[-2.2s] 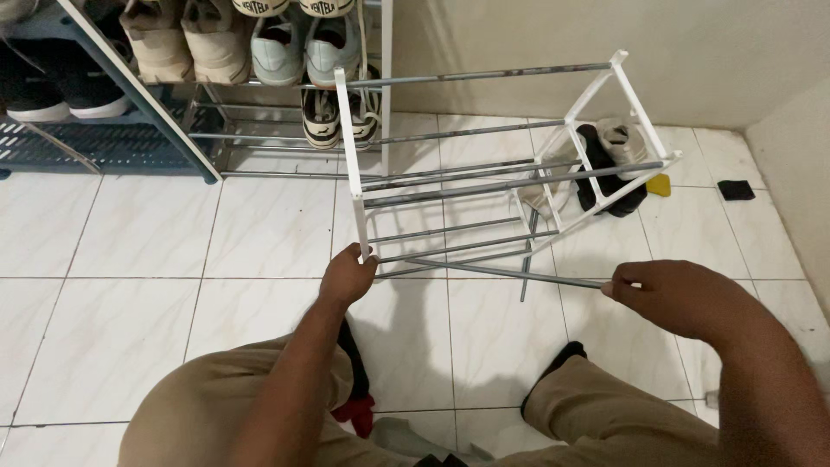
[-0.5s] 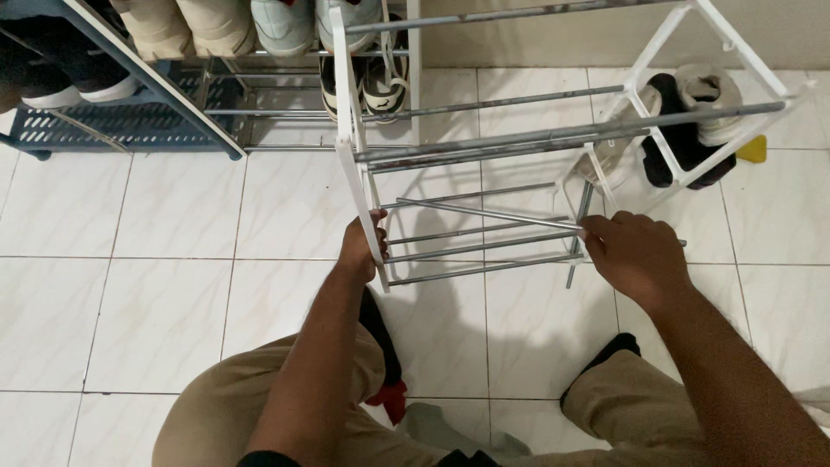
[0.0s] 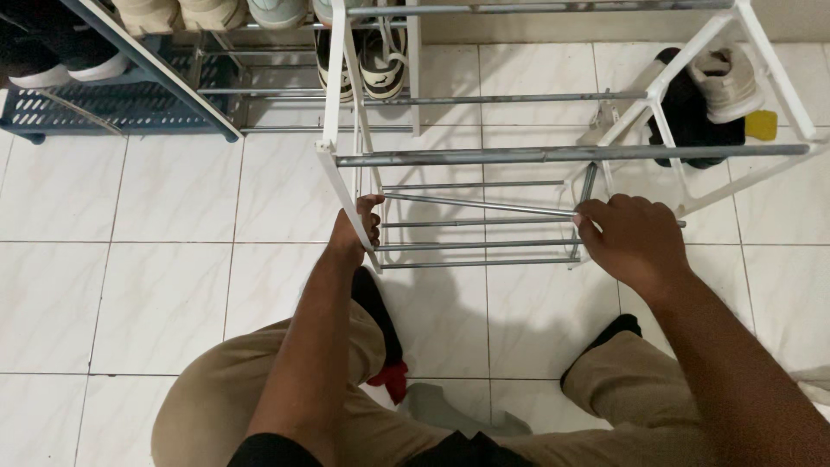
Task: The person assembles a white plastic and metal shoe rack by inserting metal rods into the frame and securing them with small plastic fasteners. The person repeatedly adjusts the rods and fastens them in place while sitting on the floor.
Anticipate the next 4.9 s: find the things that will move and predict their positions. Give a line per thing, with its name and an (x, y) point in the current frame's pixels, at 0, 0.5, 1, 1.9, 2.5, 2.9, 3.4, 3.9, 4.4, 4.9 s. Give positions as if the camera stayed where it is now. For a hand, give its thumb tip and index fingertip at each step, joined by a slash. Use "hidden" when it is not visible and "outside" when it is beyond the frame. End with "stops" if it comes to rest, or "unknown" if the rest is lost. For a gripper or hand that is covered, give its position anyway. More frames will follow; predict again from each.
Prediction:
white plastic and metal shoe rack: (525, 149) (525, 158) (525, 160) (527, 176) (518, 165) (514, 163) (517, 166) (523, 169) (530, 176) (536, 195)
gray metal rod: (532, 210) (530, 211) (530, 206) (524, 189) (505, 210) (514, 213) stops
right hand: (582, 220)/(586, 217) (577, 222)/(580, 217) (575, 217)/(581, 214) (573, 198)/(576, 201) (561, 221)/(559, 219) (570, 225)/(572, 220) (567, 226)/(569, 222) (568, 222)/(569, 218) (570, 218)/(573, 215) (556, 217)/(574, 231)

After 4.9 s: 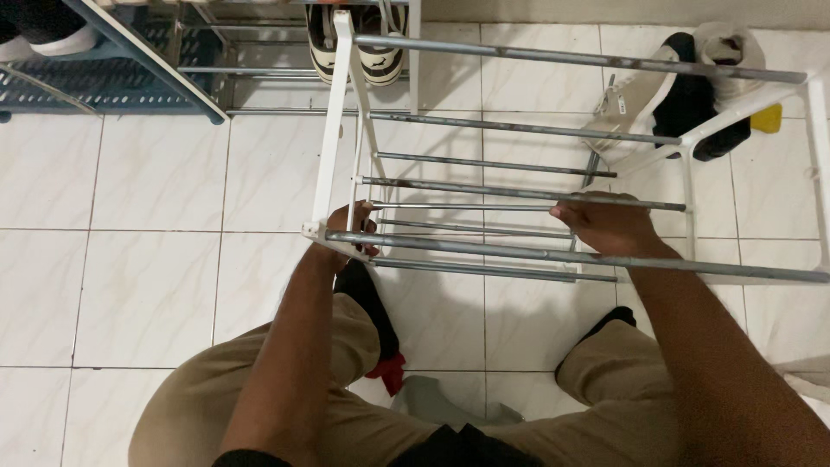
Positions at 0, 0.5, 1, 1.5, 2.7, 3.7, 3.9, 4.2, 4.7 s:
white plastic and metal shoe rack: (532, 188) (517, 169) (500, 153) (477, 138) (512, 127) (527, 197) (522, 194) stops
gray metal rod: (508, 208) (504, 187) (481, 191) (471, 177) (554, 159) (568, 195) (570, 197) (574, 215) (576, 223)
left hand: (366, 202)/(374, 209) (348, 188)/(358, 193) (318, 186)/(341, 177) (320, 190)/(342, 191) (357, 214)/(365, 228) (575, 195)/(583, 180) (579, 199)/(584, 183) (579, 201)/(585, 183) (580, 203)/(582, 197)
right hand: (553, 212)/(569, 226) (545, 205)/(562, 201) (546, 235)/(546, 217) (615, 246)/(625, 249) (702, 125)/(678, 135) (606, 173)/(589, 190) stops

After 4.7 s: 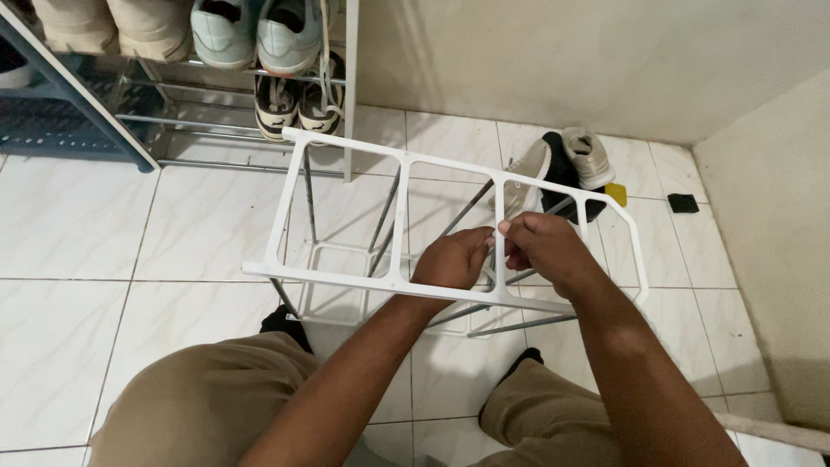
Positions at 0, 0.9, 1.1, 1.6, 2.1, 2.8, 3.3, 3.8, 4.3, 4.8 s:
white plastic and metal shoe rack: (447, 236) (433, 222) (420, 225) (418, 226) (421, 221) (429, 221) (426, 222) (429, 221) (431, 225) (435, 229)
gray metal rod: (488, 259) (466, 225) (450, 224) (447, 224) (452, 219) (453, 227) (455, 225) (457, 226) (457, 230) (459, 234)
left hand: (489, 243)/(491, 240) (471, 225)/(477, 207) (456, 231)/(452, 206) (439, 246)/(439, 246) (454, 220)/(451, 230) (478, 257)/(432, 266) (479, 257)/(431, 274) (480, 259)/(434, 271) (481, 258)/(433, 275) (482, 262)/(433, 279)
right hand: (502, 223)/(501, 240) (482, 206)/(480, 217) (469, 203)/(465, 214) (460, 202)/(453, 214) (468, 205)/(460, 219) (438, 147)/(463, 128) (440, 126)/(465, 103) (449, 134)/(475, 104) (456, 129)/(496, 82) (466, 123)/(497, 87)

